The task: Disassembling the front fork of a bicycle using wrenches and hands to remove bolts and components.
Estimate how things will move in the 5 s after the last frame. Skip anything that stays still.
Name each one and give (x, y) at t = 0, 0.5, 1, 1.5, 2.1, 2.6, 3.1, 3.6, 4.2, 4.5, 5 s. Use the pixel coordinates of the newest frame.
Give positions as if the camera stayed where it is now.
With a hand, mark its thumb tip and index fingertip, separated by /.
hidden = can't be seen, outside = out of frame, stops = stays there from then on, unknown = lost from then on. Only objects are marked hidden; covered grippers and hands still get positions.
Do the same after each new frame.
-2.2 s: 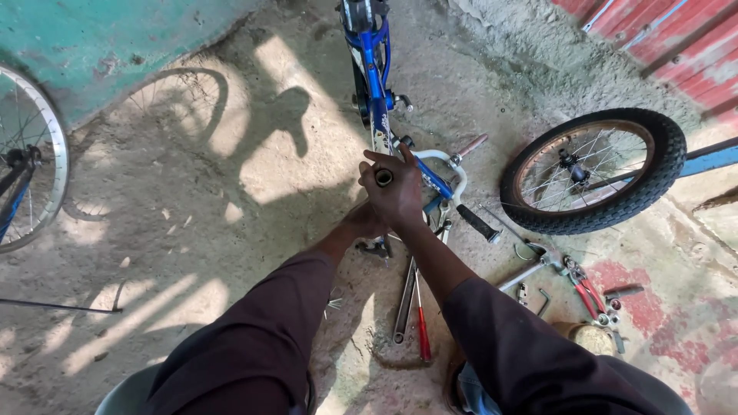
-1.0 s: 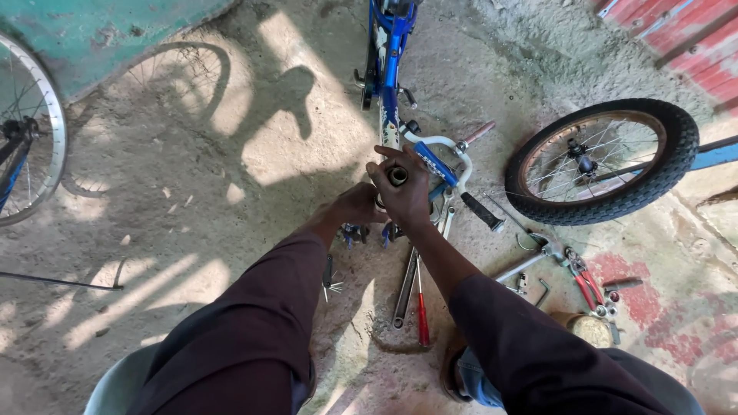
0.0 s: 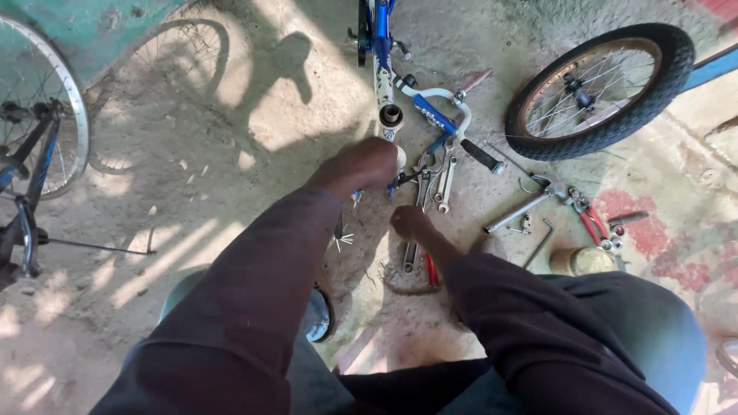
black headset locknut: hidden hidden hidden (427, 25) (416, 16) (414, 19) (418, 32) (421, 49) (419, 44) (411, 29) (406, 30)
left hand: (387, 172)/(378, 178) (390, 200)/(380, 190) (406, 113)/(401, 124) (405, 30)/(422, 33) (407, 23)/(417, 23) (416, 39)/outside (421, 53)/(425, 5) (424, 64)/(429, 35) (416, 60)/(424, 14) (406, 53)/(410, 11) (409, 48)/(411, 1)
right hand: (408, 198)/(396, 203) (368, 196)/(368, 197) (381, 174)/(382, 175) (434, 18)/outside (423, 28)/outside (430, 25)/(422, 2) (438, 11)/(422, 12) (428, 19)/(433, 34) (421, 13)/(419, 34) (424, 14)/(412, 20) (419, 25)/(400, 36)

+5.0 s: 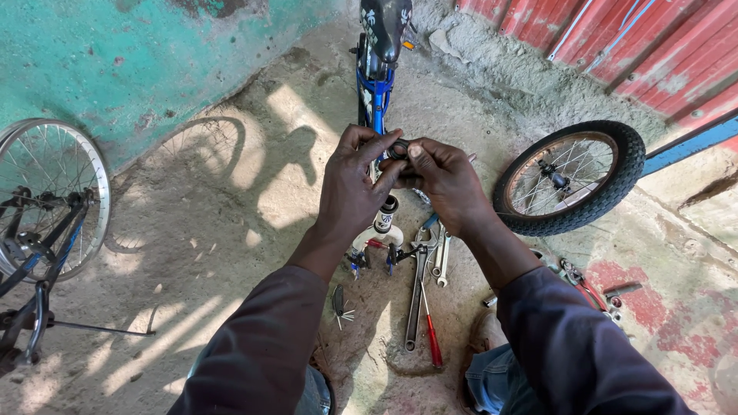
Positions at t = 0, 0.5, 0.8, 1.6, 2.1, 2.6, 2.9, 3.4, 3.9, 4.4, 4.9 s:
thin metal washer ring: hidden hidden hidden hidden (370, 177) (368, 185) (396, 181) (393, 174) (395, 171) (394, 186) (387, 195)
left hand: (402, 163)/(402, 131) (394, 157)/(398, 145) (396, 157)/(401, 150) (407, 166)/(405, 132) (321, 127)/(387, 131) (335, 135)/(386, 145) (387, 174)/(386, 171) (384, 161)/(393, 173) (390, 163)/(391, 167) (385, 183)/(387, 181) (375, 188)/(378, 188)
right hand: (409, 147)/(394, 154) (413, 145)/(408, 141) (414, 146)/(413, 143) (425, 147)/(414, 151) (418, 143)/(415, 148) (390, 173)/(392, 170) (410, 181)/(405, 182) (403, 169)/(398, 169) (400, 163)/(396, 159) (400, 181)/(397, 177) (412, 196)/(397, 195)

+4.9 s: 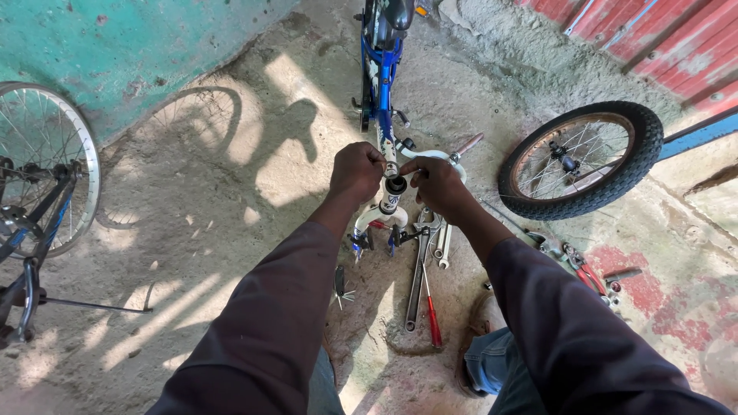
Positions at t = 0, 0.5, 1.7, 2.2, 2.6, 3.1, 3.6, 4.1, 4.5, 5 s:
left hand: (381, 166)/(384, 167) (381, 169)/(384, 170) (387, 175)/(390, 179) (388, 176)/(391, 178) (387, 177)/(390, 179) (387, 181)/(391, 182) (388, 177)/(393, 176) (392, 173)/(396, 173) (389, 176)/(393, 176) (390, 186)/(391, 185)

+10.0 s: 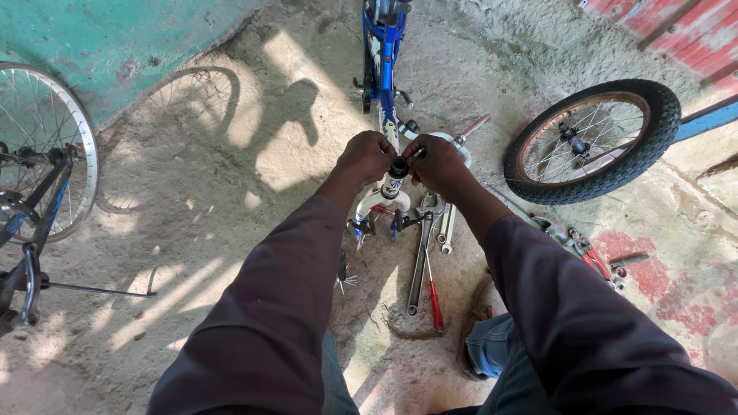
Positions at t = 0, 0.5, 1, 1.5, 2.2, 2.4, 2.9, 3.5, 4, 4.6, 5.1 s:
thin metal washer ring: hidden hidden hidden (387, 136) (401, 126) (405, 129) (401, 141) (401, 155) (401, 160) (398, 166) (398, 166)
left hand: (390, 162)/(392, 163) (385, 155)/(388, 162) (383, 120)/(390, 132) (357, 82)/(402, 109) (395, 112)/(398, 114) (399, 125)/(402, 126) (396, 133)/(399, 137) (390, 150)/(391, 154) (388, 156)/(391, 161) (385, 158)/(374, 162) (370, 94)/(397, 114)
right hand: (412, 161)/(405, 159) (413, 162)/(406, 160) (416, 142)/(413, 138) (396, 148)/(394, 131) (414, 115)/(405, 120) (413, 128)/(411, 117) (411, 132)/(413, 138) (413, 151)/(411, 153) (413, 154)/(409, 154) (415, 160)/(412, 156) (400, 144)/(401, 132)

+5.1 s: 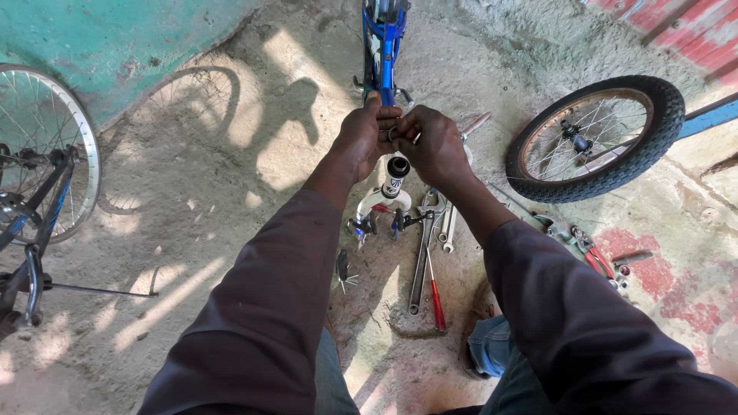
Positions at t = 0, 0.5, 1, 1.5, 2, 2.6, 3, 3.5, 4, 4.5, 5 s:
black headset locknut: hidden hidden hidden hidden hidden hidden hidden (423, 139) (396, 117) (402, 153) (401, 152)
thin metal washer ring: (394, 135) (403, 132) (406, 128) (405, 146) (400, 161) (399, 164) (399, 164) (396, 163) (396, 163) hidden hidden
left hand: (371, 94)/(399, 113) (397, 122)/(401, 121) (398, 116)/(401, 120) (398, 144)/(397, 133) (389, 158)/(391, 149) (387, 160)/(390, 151) (387, 160)/(389, 156) (374, 140)/(378, 141) (390, 121)/(390, 121) (388, 178)/(381, 159) (392, 180)/(384, 167)
right hand: (401, 144)/(403, 132) (409, 132)/(409, 129) (422, 124)/(417, 126) (417, 145)/(414, 140) (413, 161)/(411, 158) (412, 163)/(409, 160) (413, 161)/(414, 162) (422, 157)/(419, 141) (388, 129)/(395, 110) (403, 168)/(394, 149) (405, 164)/(393, 148)

